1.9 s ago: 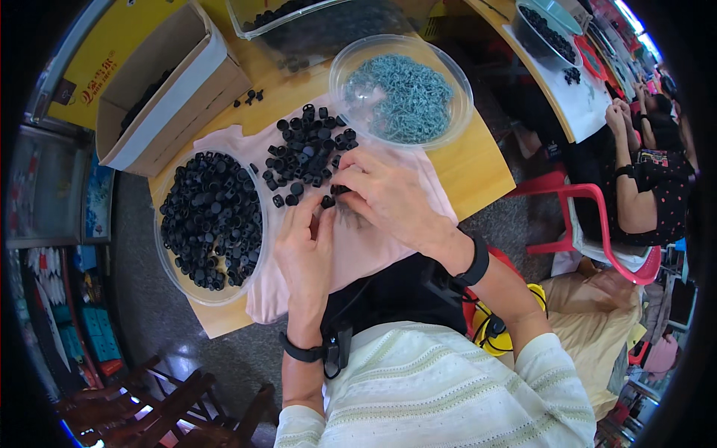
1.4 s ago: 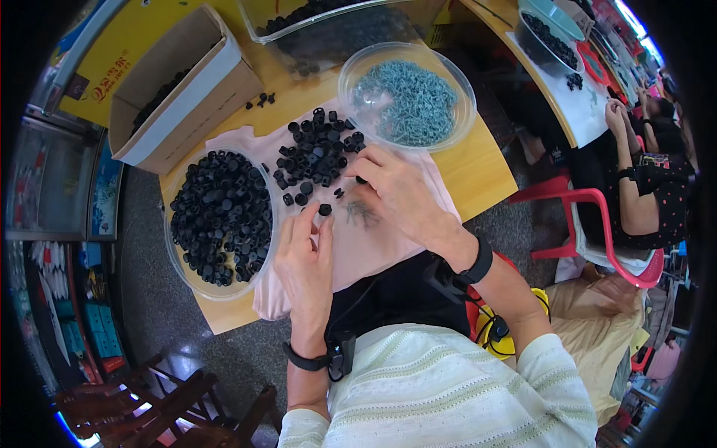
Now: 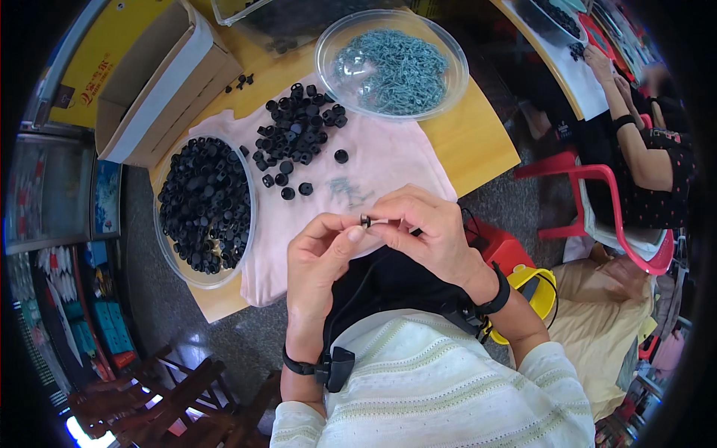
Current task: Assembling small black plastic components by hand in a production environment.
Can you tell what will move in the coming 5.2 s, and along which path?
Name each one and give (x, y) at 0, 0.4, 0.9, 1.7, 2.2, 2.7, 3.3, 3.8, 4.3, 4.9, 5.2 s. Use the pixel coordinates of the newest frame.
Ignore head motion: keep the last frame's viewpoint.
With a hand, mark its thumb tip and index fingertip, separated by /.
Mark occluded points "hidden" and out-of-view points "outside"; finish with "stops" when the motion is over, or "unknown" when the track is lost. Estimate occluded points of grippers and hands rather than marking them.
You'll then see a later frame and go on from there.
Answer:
small black plastic plunger: (365, 222) (376, 201) (365, 206) (350, 216) (348, 224) (352, 226) (359, 212) (348, 221) (344, 237) (359, 214) (358, 223)
left hand: (355, 230)/(354, 225) (329, 203)/(325, 197) (327, 213)/(326, 208) (321, 226)/(317, 219) (336, 233)/(326, 223) (344, 235)/(337, 225) (313, 226)/(306, 208) (297, 230)/(281, 210) (332, 240)/(327, 226) (298, 203)/(284, 190) (299, 201)/(285, 191)
right hand: (378, 229)/(373, 212) (385, 209)/(381, 194) (379, 209)/(366, 202) (367, 218)/(350, 212) (363, 223)/(347, 222) (366, 226)/(351, 222) (368, 219)/(360, 211) (357, 232)/(352, 221) (356, 243)/(350, 228) (366, 223)/(362, 208) (364, 232)/(360, 216)

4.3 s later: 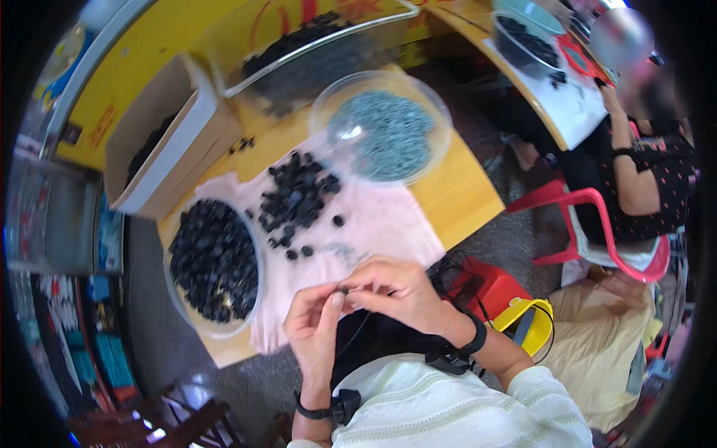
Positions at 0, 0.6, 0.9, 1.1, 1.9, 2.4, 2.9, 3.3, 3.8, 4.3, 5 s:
black plastic cap: (291, 254) (291, 253) (291, 253) (311, 273) (334, 358) (328, 359) (316, 388) (306, 346) (305, 312) (310, 312) (312, 321)
small black plastic plunger: (344, 291) (356, 270) (355, 279) (360, 282) (364, 336) (361, 341) (344, 370) (330, 335) (320, 310) (325, 309) (328, 316)
tiny metal spring: hidden hidden hidden hidden hidden (348, 343) (334, 373) (320, 338) hidden hidden hidden
left hand: (333, 294)/(328, 281) (301, 260)/(288, 248) (301, 258)/(289, 249) (318, 274)/(307, 265) (342, 345)/(328, 331) (333, 349)/(322, 329) (309, 376)/(306, 358) (299, 345)/(299, 326) (307, 321)/(298, 305) (318, 320)/(305, 304) (312, 324)/(306, 308)
right hand: (355, 296)/(348, 283) (363, 278)/(359, 265) (361, 287)/(358, 273) (365, 293)/(360, 276) (378, 341)/(365, 327) (372, 345)/(361, 329) (355, 377)/(344, 362) (342, 344)/(332, 328) (330, 320)/(334, 305) (336, 319)/(328, 306) (342, 325)/(329, 310)

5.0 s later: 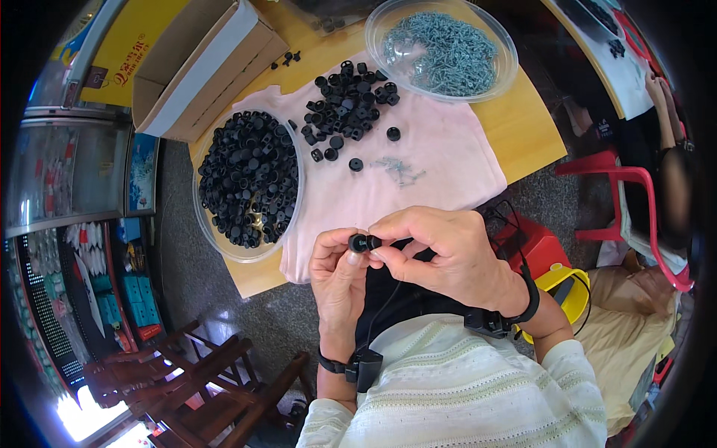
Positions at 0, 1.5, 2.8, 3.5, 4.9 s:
black plastic cap: (357, 242) (372, 236) (382, 233) (392, 234) hidden
left hand: (353, 251)/(348, 232) (370, 248)/(358, 229) (380, 249)/(375, 234) (389, 249)/(380, 241) (368, 189)/(355, 171)
right hand: (389, 253)/(377, 233) (394, 245)/(386, 226) (400, 238)/(396, 221) (408, 244)/(401, 224) (398, 76)/(379, 55)

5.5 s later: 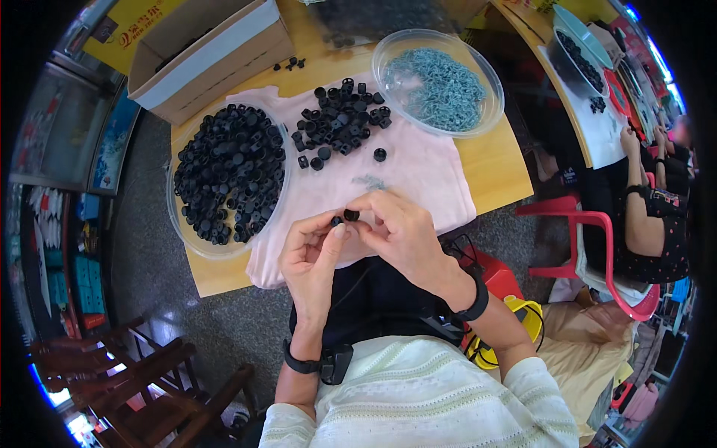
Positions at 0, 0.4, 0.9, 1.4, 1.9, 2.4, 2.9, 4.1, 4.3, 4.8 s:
small black plastic plunger: (336, 222) (337, 234) (369, 240) (386, 233) (384, 236) (391, 228) (401, 213) (376, 263) (375, 266) (381, 255)
left hand: (340, 231)/(331, 215) (336, 246)/(330, 225) (364, 253)/(363, 233) (375, 249)/(370, 233) (377, 243)/(376, 233) (370, 232)/(370, 224) (348, 195)/(348, 186) (359, 285)/(367, 269) (365, 284)/(374, 268) (364, 272)/(360, 253)
right hand: (360, 228)/(356, 212) (365, 235)/(358, 214) (381, 250)/(379, 231) (400, 235)/(386, 224) (395, 247)/(392, 228) (400, 239)/(397, 220) (408, 223)/(405, 209) (387, 267)/(375, 256) (386, 270)/(375, 259) (392, 262)/(380, 246)

